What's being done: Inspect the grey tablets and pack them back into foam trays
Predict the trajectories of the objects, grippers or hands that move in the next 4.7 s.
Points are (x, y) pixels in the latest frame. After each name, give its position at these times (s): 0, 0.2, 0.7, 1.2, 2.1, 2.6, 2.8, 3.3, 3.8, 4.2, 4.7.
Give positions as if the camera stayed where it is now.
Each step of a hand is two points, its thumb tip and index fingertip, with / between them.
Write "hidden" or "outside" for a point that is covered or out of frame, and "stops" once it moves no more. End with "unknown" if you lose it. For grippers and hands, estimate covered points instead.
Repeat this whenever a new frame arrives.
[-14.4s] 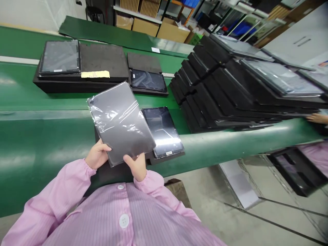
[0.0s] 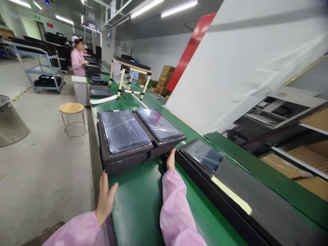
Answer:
stack of black foam trays with tablets: (139, 145) (146, 150) stops
black foam tray: (143, 137) (143, 137) (141, 137) (141, 142) outside hidden hidden outside outside outside outside
grey tablet with dark screen: (123, 130) (123, 130) (122, 129) (123, 134) outside outside outside outside outside outside outside
grey tablet with dark screen: (159, 124) (159, 124) (158, 122) (161, 129) hidden hidden hidden outside outside (168, 225) (176, 225)
left hand: (114, 181)/(106, 168) (96, 170)/(94, 157) (107, 137)/(110, 135) (103, 139)/(105, 139) outside/(163, 229) outside outside (172, 230)/(170, 207) unknown
right hand: (168, 144)/(168, 144) (181, 144)/(179, 142) (178, 125)/(174, 128) (176, 130)/(177, 137) unknown

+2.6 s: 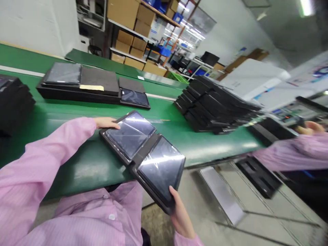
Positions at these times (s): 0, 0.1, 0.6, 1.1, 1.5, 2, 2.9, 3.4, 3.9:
black foam tray: (145, 152) (146, 148) (117, 137) (112, 134) (106, 134) stops
grey tablet with dark screen: (131, 133) (137, 128) (124, 122) (122, 118) (122, 126) (118, 129) stops
grey tablet with dark screen: (161, 166) (160, 166) (108, 154) (98, 151) (80, 141) (80, 135) stops
clear protective film with white label: hidden hidden hidden hidden (80, 141) (80, 138) (75, 133) (70, 131) (85, 143)
left hand: (122, 128)/(121, 126) (125, 122)/(121, 113) (77, 140)/(74, 132) unknown
right hand: (170, 185)/(165, 186) (159, 186)/(154, 185) (73, 184)/(74, 180) (140, 111)/(140, 111) (142, 135)/(142, 135) (122, 118)/(124, 113) (101, 100)/(97, 101) (91, 99)/(92, 108) (93, 113)/(97, 115)

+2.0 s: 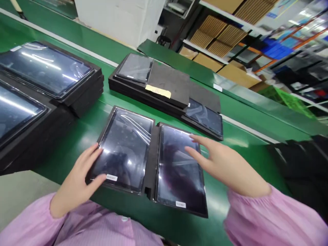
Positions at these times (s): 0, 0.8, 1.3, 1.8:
clear protective film with white label: (125, 149) (121, 140) (118, 138) (127, 160)
left hand: (102, 169)/(100, 146) (89, 169)/(89, 169) (88, 187)/(85, 182) (108, 188)/(116, 185)
right hand: (185, 149)/(187, 139) (163, 111)/(157, 108) (153, 107)/(148, 116) (154, 133)/(157, 137)

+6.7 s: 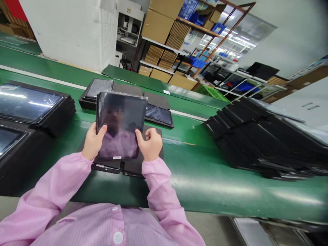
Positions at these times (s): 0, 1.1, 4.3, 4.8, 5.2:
grey tablet with dark screen: (122, 126) (138, 136) (139, 124) (142, 127) (141, 134)
grey tablet with dark screen: (120, 127) (132, 136) (133, 125) (135, 127) (136, 134)
left hand: (107, 124)/(106, 124) (130, 103)/(131, 111) (133, 83)/(138, 92) (128, 92)/(134, 98) (138, 87)/(141, 104)
right hand: (136, 130)/(144, 133) (144, 166)/(139, 129) (127, 156)/(133, 129) (129, 154)/(129, 139) (127, 144)/(126, 135)

